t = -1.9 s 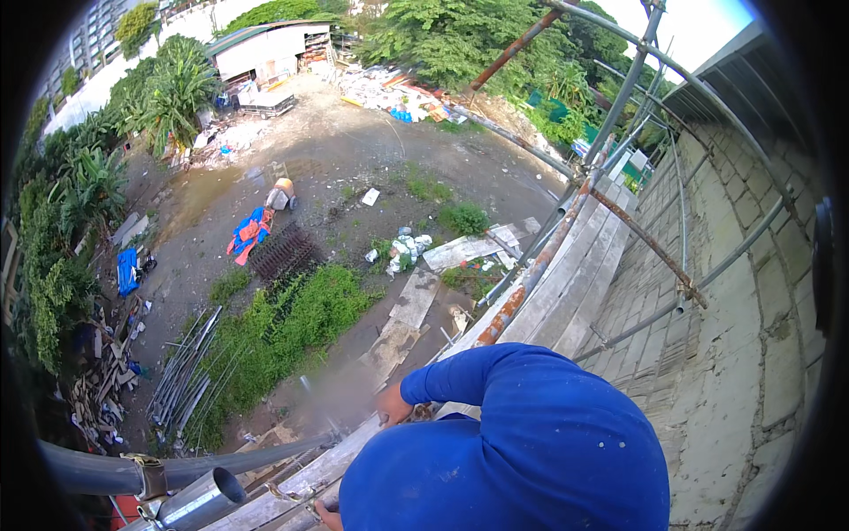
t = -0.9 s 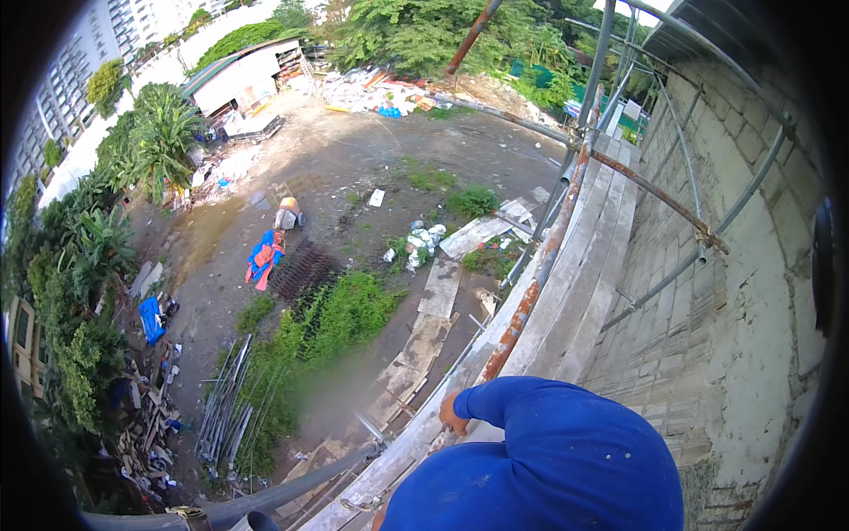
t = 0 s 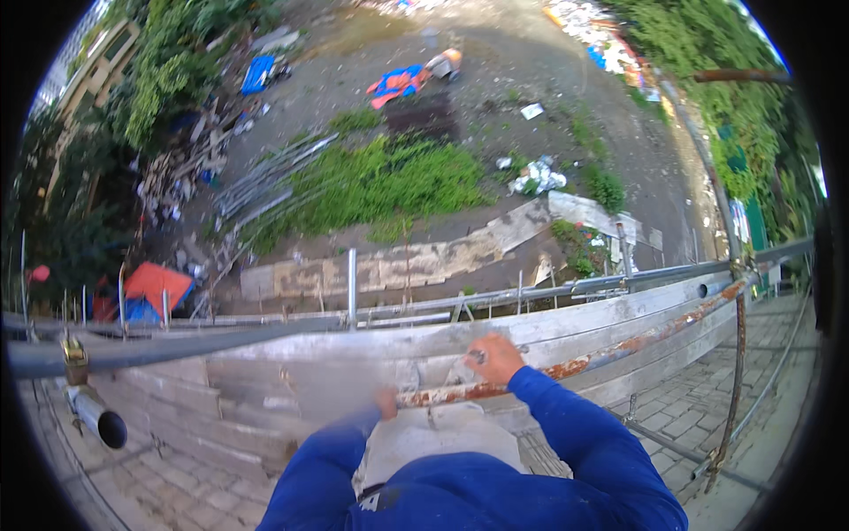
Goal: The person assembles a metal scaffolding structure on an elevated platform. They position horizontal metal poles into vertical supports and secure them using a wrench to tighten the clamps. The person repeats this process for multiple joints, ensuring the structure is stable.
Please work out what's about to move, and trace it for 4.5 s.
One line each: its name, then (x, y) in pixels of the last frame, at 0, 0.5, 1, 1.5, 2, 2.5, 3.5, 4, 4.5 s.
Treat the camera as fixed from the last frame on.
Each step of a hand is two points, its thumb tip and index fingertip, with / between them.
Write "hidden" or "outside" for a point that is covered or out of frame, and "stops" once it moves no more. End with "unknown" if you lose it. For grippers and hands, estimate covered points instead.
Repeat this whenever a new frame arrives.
metal wrench: (476, 356) (539, 392) (537, 428) (581, 472) (665, 459) (646, 506) (774, 322) (745, 241) (747, 239)
left hand: (394, 412)/(396, 401) (416, 395)/(421, 384) (420, 380)/(422, 364) (596, 467)/(622, 459) unknown
right hand: (467, 361)/(474, 354) (526, 390)/(527, 390) (528, 421)/(526, 421) (579, 463)/(574, 458) (667, 448)/(660, 447) (656, 496)/(648, 496) (774, 344)/(774, 330) (768, 282)/(764, 280) (759, 272)/(754, 270)

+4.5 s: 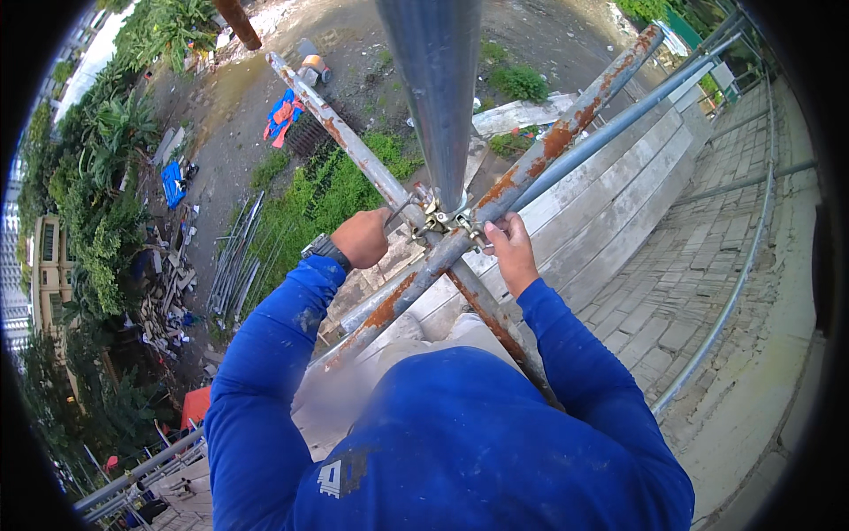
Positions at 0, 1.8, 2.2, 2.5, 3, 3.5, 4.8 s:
metal wrench: (394, 215) (411, 236) (409, 233) (400, 237) (382, 236) (378, 243) hidden
left hand: (379, 235)/(385, 224) (401, 249)/(408, 223) (402, 246)/(411, 220) (393, 253)/(401, 227) (374, 255)/(388, 230) (390, 240)/(392, 231) (454, 172)/(454, 167)
right hand: (487, 225)/(493, 215) (459, 244)/(493, 227) (461, 239)/(496, 224) (456, 239)/(491, 221) (454, 240)/(490, 223) (468, 243)/(498, 228) (466, 246)/(497, 228)

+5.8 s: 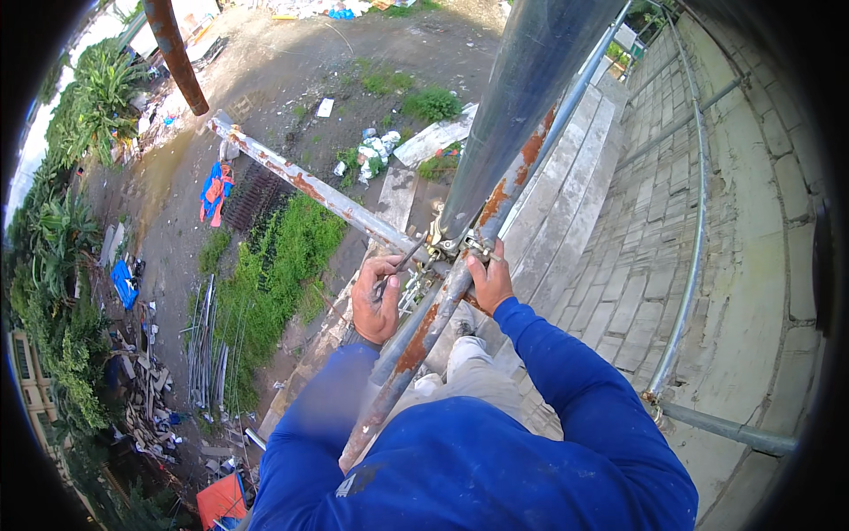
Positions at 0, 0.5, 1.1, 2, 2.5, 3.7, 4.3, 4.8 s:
metal wrench: (399, 267) (402, 275) (401, 271) (400, 265) (408, 232) (395, 244) (396, 270) (403, 223)
left hand: (392, 277)/(396, 266) (399, 286)/(401, 280) (441, 186)/(433, 190) (402, 273)/(399, 273) (427, 223)/(422, 221) (393, 244)/(393, 246) (393, 277)/(398, 274) (417, 216)/(415, 220)

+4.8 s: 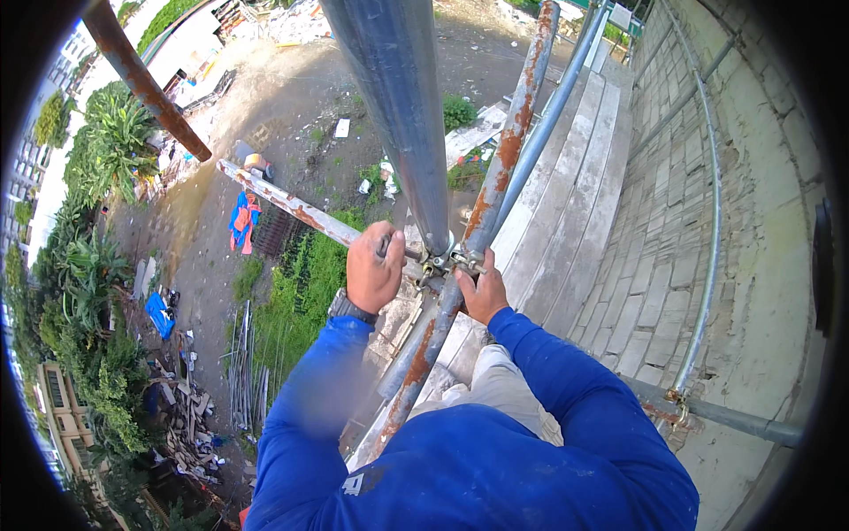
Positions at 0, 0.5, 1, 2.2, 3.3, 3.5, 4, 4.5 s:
metal wrench: (386, 246) (379, 243) (372, 240) hidden (356, 258) (377, 282) (374, 286) (390, 268)
left hand: (398, 238)/(399, 241) (420, 225)/(411, 223) (378, 228)/(377, 234) (413, 186)/(405, 191) (338, 244)/(349, 253) (363, 285)/(371, 287) (373, 293)/(377, 292) (384, 266)/(386, 270)

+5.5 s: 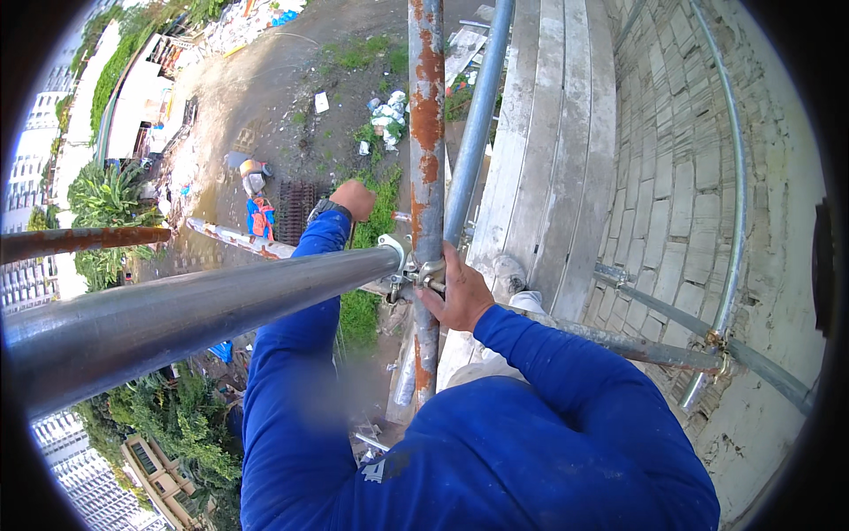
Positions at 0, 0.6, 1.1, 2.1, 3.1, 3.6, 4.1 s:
metal wrench: hidden (337, 312) (350, 321) hidden (319, 294) (350, 320) (336, 275)
left hand: (378, 196)/(364, 206) (326, 321)/(339, 318) (346, 334)/(354, 331) (389, 222)/(384, 224) (318, 282)/(331, 286) (355, 323)/(362, 316) (356, 272)/(359, 267)
right hand: (424, 289)/(444, 240) (430, 279)/(452, 232) (431, 273)/(455, 229) (418, 287)/(439, 241) (431, 277)/(451, 233) stops

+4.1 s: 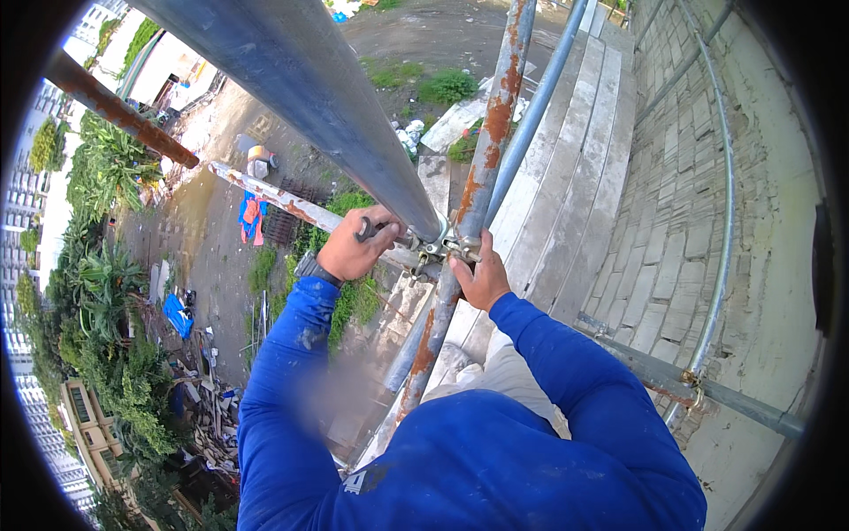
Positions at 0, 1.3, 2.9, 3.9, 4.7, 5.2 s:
metal wrench: (375, 231) (337, 353) (320, 405) (407, 463) (433, 465) (427, 458)
left hand: (396, 232)/(398, 229) (345, 350)/(347, 353) (322, 393)/(338, 392) (393, 453)/(407, 448) (431, 459)/(438, 455) (429, 456)/(436, 450)
right hand: (454, 263)/(479, 228) (474, 246)/(485, 224) (506, 292)/(519, 273) (500, 308)/(488, 300) (493, 286)/(491, 273) (498, 249)/(489, 228)

